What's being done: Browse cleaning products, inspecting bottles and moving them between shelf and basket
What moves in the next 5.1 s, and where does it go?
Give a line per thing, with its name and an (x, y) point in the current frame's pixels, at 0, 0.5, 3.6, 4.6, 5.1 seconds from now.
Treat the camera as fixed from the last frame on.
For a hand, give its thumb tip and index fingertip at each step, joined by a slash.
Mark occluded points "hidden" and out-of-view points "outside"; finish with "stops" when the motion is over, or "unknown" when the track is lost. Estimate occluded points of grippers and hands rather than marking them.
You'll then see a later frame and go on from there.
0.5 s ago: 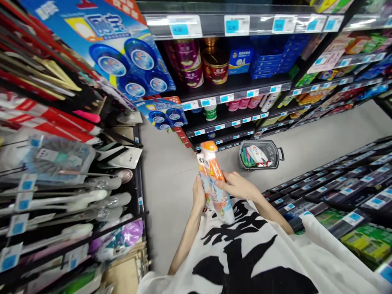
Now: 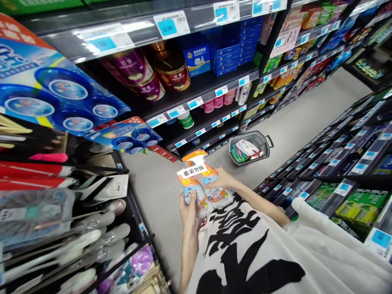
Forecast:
orange and blue Mr Muscle cleaner twin pack: (202, 185) (218, 174) (207, 128) hidden hidden
white spray bottle with red trigger: hidden hidden (245, 147) (246, 155) (254, 162)
left hand: (194, 190)/(192, 190) (218, 179)/(213, 177) (224, 151)/(224, 151) (228, 154)/(229, 155) (241, 162)/(239, 163)
right hand: (204, 188)/(208, 180) (218, 176)/(222, 169) (247, 154)/(250, 151) (250, 158)/(249, 158) (254, 165)/(255, 163)

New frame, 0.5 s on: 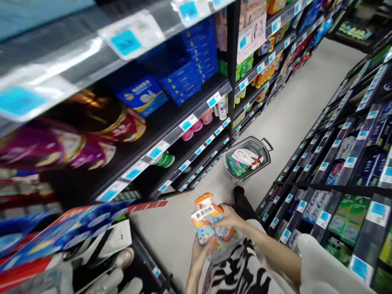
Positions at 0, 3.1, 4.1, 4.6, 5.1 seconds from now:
orange and blue Mr Muscle cleaner twin pack: (212, 223) (195, 148) hidden hidden hidden
white spray bottle with red trigger: hidden (242, 154) (245, 167) (255, 180) (226, 176)
left hand: (214, 229)/(209, 223) (221, 168)/(220, 167) (225, 173)/(226, 173) (240, 184)/(238, 184) (220, 199)/(212, 180)
right hand: (213, 223)/(217, 210) (247, 161)/(249, 156) (250, 170)/(249, 170) (256, 184)/(256, 181) (236, 176)/(231, 175)

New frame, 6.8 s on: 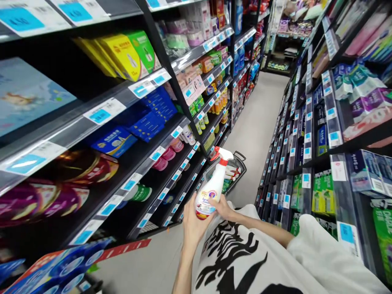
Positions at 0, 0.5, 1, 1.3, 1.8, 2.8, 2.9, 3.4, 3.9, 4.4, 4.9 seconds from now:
white spray bottle with red trigger: (211, 188) (225, 178) (227, 179) (225, 180) (228, 186) (232, 187) (233, 186) (232, 189) (229, 189) (228, 187) (226, 186)
left hand: (212, 209)/(196, 193) (222, 205)/(214, 195) (227, 204)/(221, 197) (230, 206)/(222, 198) (220, 209)/(223, 202) (222, 215)/(226, 209) (221, 216)/(226, 209) (222, 217)/(227, 210) (222, 218)/(226, 211) (224, 214)/(230, 204) (221, 210)/(213, 202)

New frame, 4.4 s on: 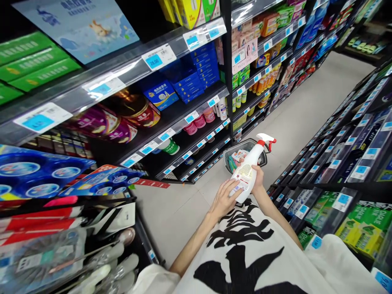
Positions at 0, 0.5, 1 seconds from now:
white spray bottle with red trigger: (247, 173) (245, 171) (237, 173)
left hand: (234, 195)/(243, 189) (233, 191)/(227, 180) unknown
right hand: (252, 166)/(245, 159) (253, 162)/(248, 156) (236, 168)/(239, 163)

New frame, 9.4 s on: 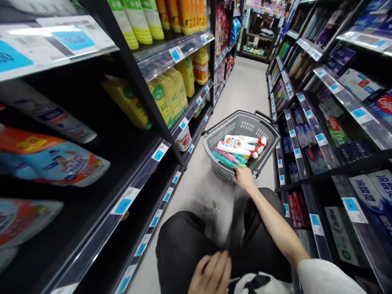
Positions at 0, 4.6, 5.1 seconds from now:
white spray bottle with red trigger: (238, 145) (227, 167) (221, 168)
gray shopping basket with black handle: (240, 145) (231, 176) (231, 176)
left hand: (220, 276)/(242, 268) (205, 139)/(216, 136) (203, 138)/(211, 133)
right hand: (234, 175)/(235, 172) (227, 169)/(216, 169) (221, 169)/(217, 165)

